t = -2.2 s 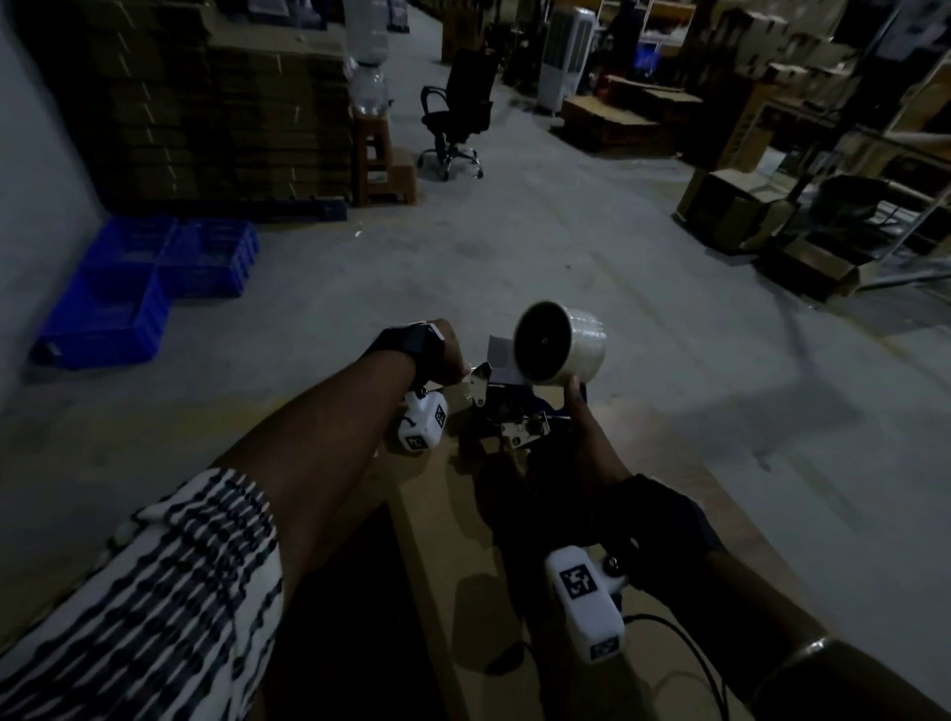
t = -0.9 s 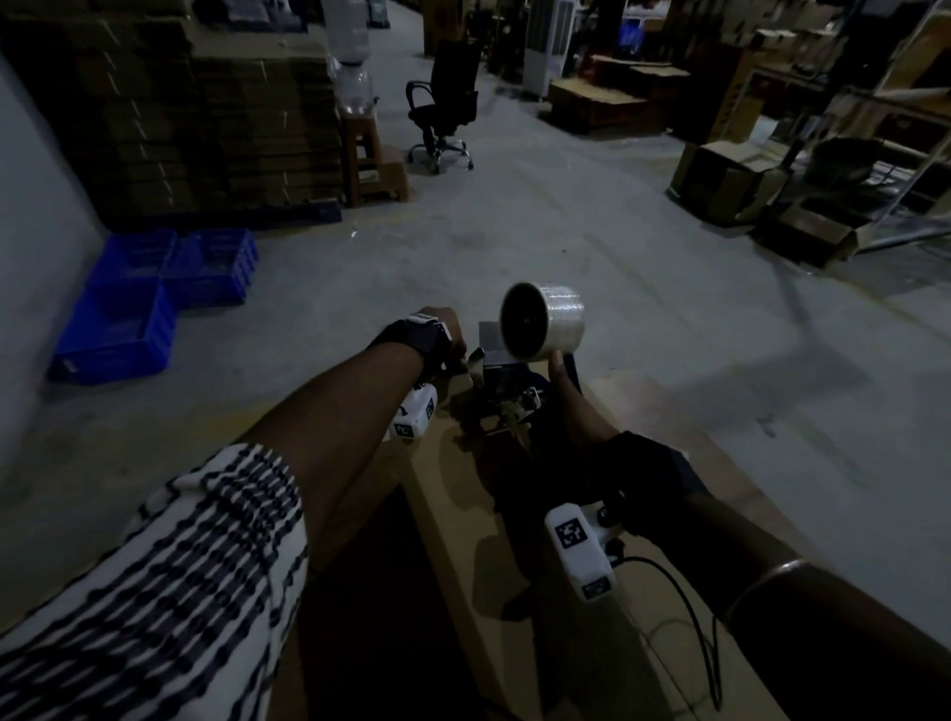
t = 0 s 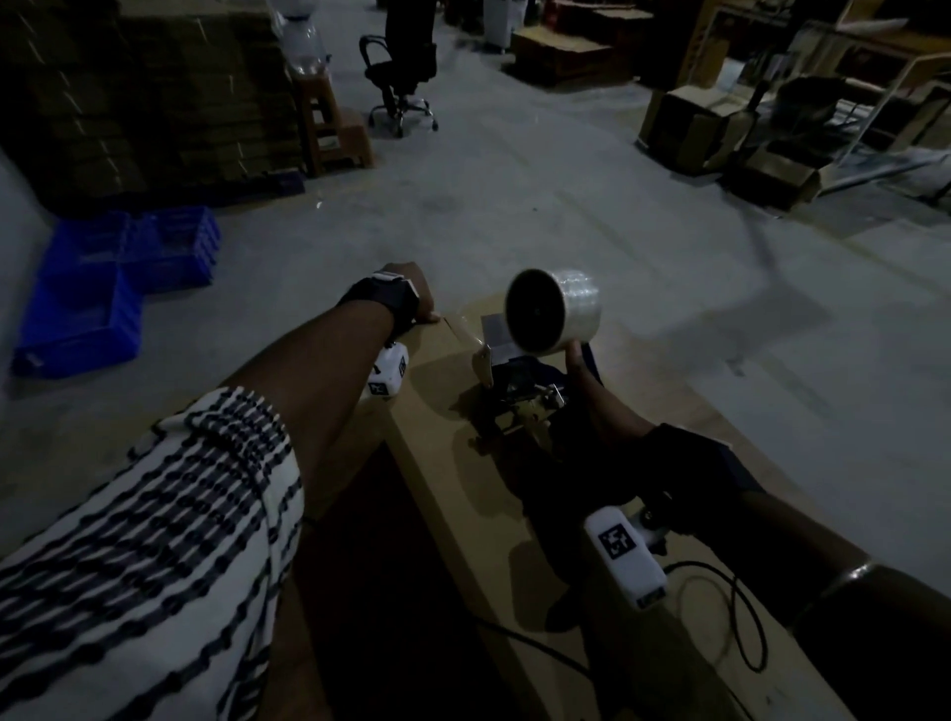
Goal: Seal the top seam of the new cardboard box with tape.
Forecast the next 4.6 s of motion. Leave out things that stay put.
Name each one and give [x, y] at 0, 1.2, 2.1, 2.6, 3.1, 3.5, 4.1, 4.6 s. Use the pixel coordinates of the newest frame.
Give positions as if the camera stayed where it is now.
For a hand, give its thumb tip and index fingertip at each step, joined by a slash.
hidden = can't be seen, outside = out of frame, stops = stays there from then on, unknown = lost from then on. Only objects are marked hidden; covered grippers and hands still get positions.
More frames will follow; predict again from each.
tape dispenser with clear tape roll: [539, 366] [554, 347] [576, 370] [576, 364] [562, 342] [591, 366] [620, 405] [623, 404]
long brown cardboard box: [513, 476] [524, 451] [528, 431] [525, 430] [513, 408] [521, 409] [518, 416] [518, 418]
left hand: [441, 312]/[413, 319] [472, 333]/[476, 318] [479, 331]/[477, 313] [486, 339]/[490, 323] [466, 338]/[472, 329] [482, 328]/[484, 310] [483, 336]/[486, 321] [520, 381]/[528, 360]
right hand: [569, 339]/[543, 342] [582, 319]/[568, 316] [604, 349]/[569, 361] [606, 340]/[586, 334] [586, 319]/[567, 325] [609, 335]/[576, 369] [659, 384]/[632, 410] [663, 387]/[629, 427]

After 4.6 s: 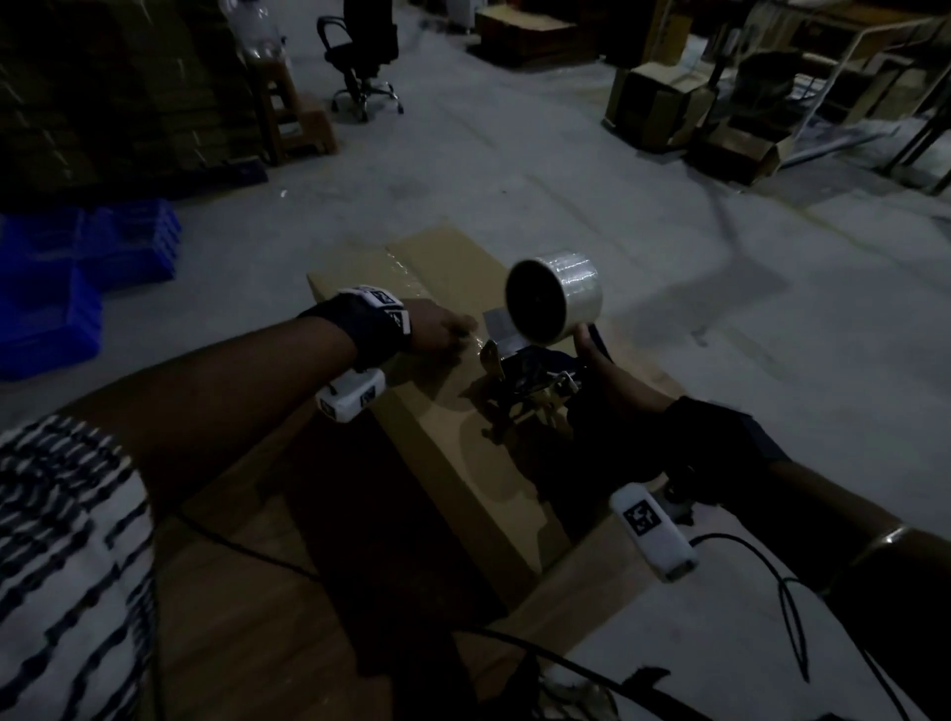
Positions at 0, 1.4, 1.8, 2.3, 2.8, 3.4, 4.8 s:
tape dispenser with clear tape roll: [545, 354] [543, 328] [570, 358] [562, 346] [539, 317] [533, 311] [626, 364]
long brown cardboard box: [461, 379] [456, 346] [460, 344] [461, 340] [446, 326] [445, 318] [463, 317]
left hand: [459, 342]/[469, 323] [448, 308]/[456, 294] [449, 314]/[460, 300] [467, 337]/[473, 310] [459, 345]/[450, 311] [456, 348]/[466, 331] [511, 365]/[510, 321]
right hand: [581, 336]/[551, 374] [564, 294]/[544, 331] [606, 346]/[577, 410] [592, 332]/[565, 373] [567, 291]/[545, 328] [564, 293]/[533, 325] [648, 357]/[639, 432]

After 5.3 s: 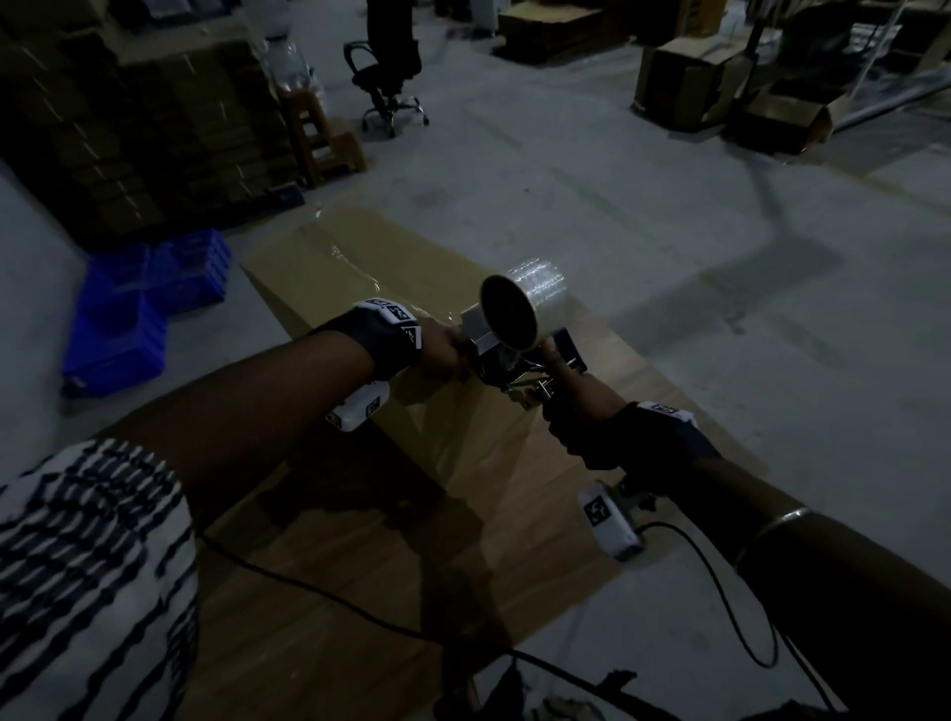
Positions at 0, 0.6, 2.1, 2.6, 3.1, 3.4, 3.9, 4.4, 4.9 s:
tape dispenser with clear tape roll: [525, 346] [554, 379] [561, 404] [558, 399] [563, 398] [590, 398] [622, 383] [645, 351] [598, 334]
long brown cardboard box: [404, 315] [414, 324] [409, 318] [408, 319] [409, 318] [414, 319] [412, 318] [422, 318] [433, 340]
left hand: [464, 374]/[471, 356] [467, 369]/[469, 325] [498, 351]/[516, 333] [494, 360]/[496, 341] [495, 358]/[503, 340] [496, 363]/[509, 363] [513, 372]/[524, 285] [509, 362]/[470, 317] [481, 409]/[475, 354]
right hand: [539, 337]/[554, 414] [577, 366]/[573, 438] [586, 402]/[571, 452] [584, 397]/[566, 447] [584, 393]/[575, 451] [610, 392]/[595, 455] [647, 375]/[618, 432] [670, 346]/[648, 415] [626, 318]/[587, 389]

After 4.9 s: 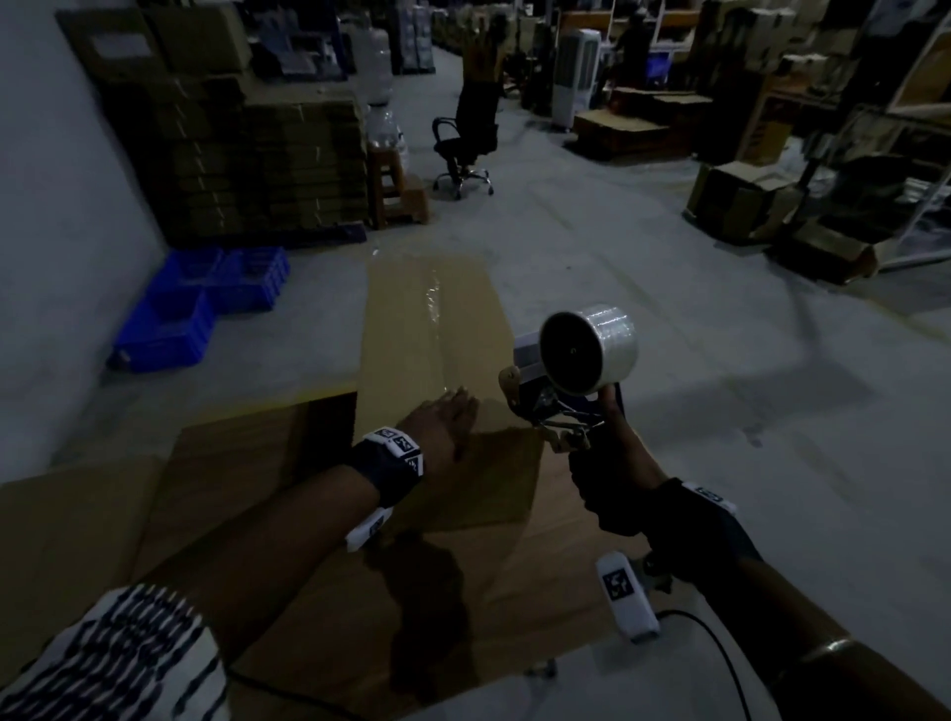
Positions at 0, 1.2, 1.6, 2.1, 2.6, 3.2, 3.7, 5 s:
tape dispenser with clear tape roll: [576, 397] [368, 367] [407, 342] [400, 342] [370, 373] [319, 377] [303, 394] [314, 390]
left hand: [466, 447]/[472, 397] [292, 360]/[308, 384] [322, 357]/[339, 361] [320, 344]/[343, 371] [309, 397]/[313, 399] [287, 381]/[280, 383] [259, 388]/[256, 398] [277, 395]/[281, 398]
right hand: [600, 387]/[560, 446] [383, 356]/[381, 429] [430, 319]/[402, 411] [430, 319]/[405, 410] [387, 347]/[361, 415] [343, 354]/[369, 426] [324, 373]/[307, 441] [320, 366]/[311, 402]

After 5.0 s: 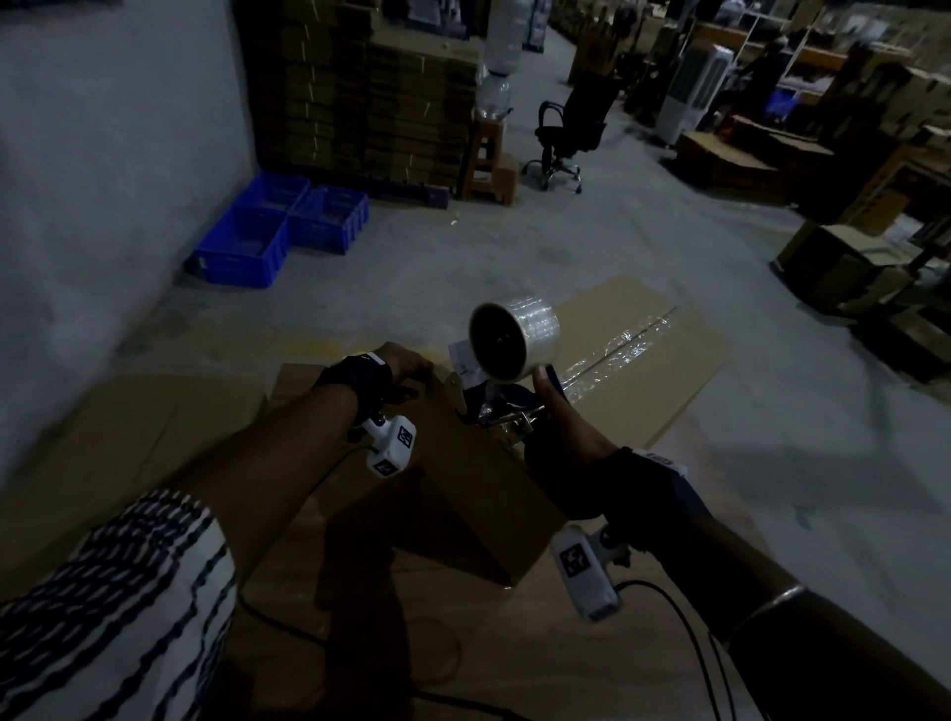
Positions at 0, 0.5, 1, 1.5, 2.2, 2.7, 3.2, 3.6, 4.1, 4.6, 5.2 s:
tape dispenser with clear tape roll: [511, 387] [509, 387] [512, 389] [536, 409] [553, 431] [583, 456] [584, 451] [584, 453] [581, 456] [583, 449] [629, 493]
long brown cardboard box: [562, 406] [562, 406] [562, 406] [561, 405] [565, 412] [566, 414] [566, 414] [566, 414] [566, 414] [569, 414] [586, 420]
left hand: [431, 369]/[426, 371] [441, 359]/[429, 375] [449, 367]/[433, 378] [451, 366]/[431, 378] [452, 366]/[435, 379] [447, 377]/[441, 368] [436, 386]/[435, 375] [411, 411]/[413, 403] [474, 417]/[482, 400] [472, 402]/[479, 388] [475, 410]/[478, 390]
right hand: [535, 367]/[495, 395] [534, 368]/[493, 401] [541, 365]/[498, 400] [569, 394]/[525, 451] [585, 419]/[549, 504] [622, 441]/[584, 527] [623, 433]/[637, 526] [619, 437]/[634, 521] [610, 441]/[626, 518] [611, 429]/[634, 515] [662, 487]/[635, 580]

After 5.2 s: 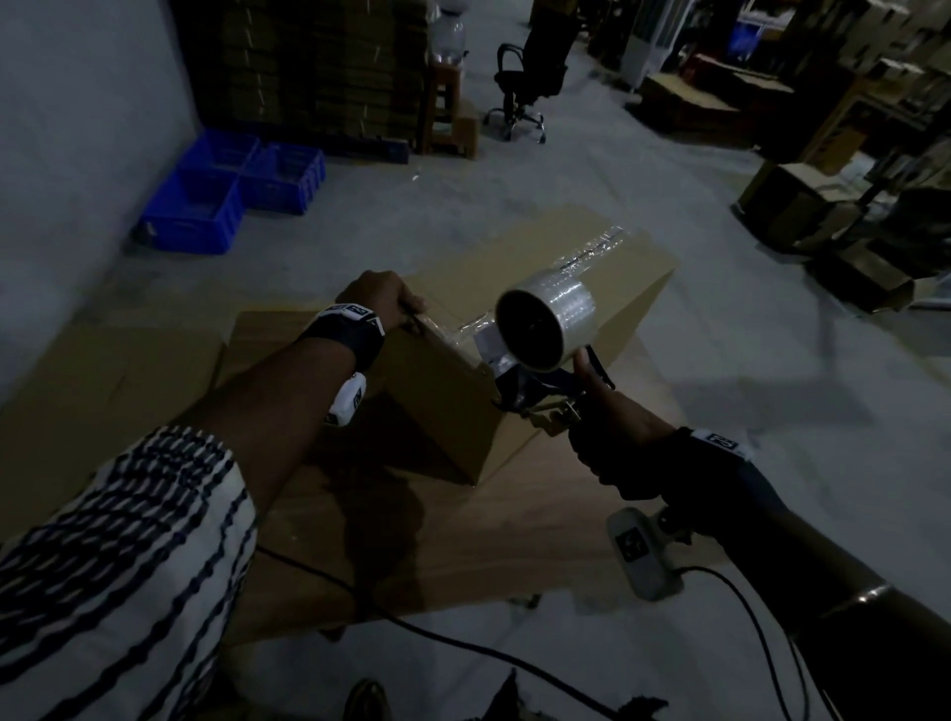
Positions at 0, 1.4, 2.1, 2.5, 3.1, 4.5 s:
tape dispenser with clear tape roll: [542, 369] [552, 369] [575, 392] [592, 407] [610, 442] [596, 435]
long brown cardboard box: [517, 324] [532, 325] [536, 320] [539, 320] [553, 320] [557, 319]
left hand: [418, 327]/[420, 309] [478, 367]/[482, 359] [475, 366]/[484, 344] [467, 366]/[485, 344] [516, 378]/[519, 348] [533, 401]/[545, 378]
right hand: [562, 352]/[555, 448] [581, 357]/[554, 411] [610, 381]/[575, 450] [631, 394]/[575, 438] [650, 435]/[597, 465] [634, 428]/[586, 458]

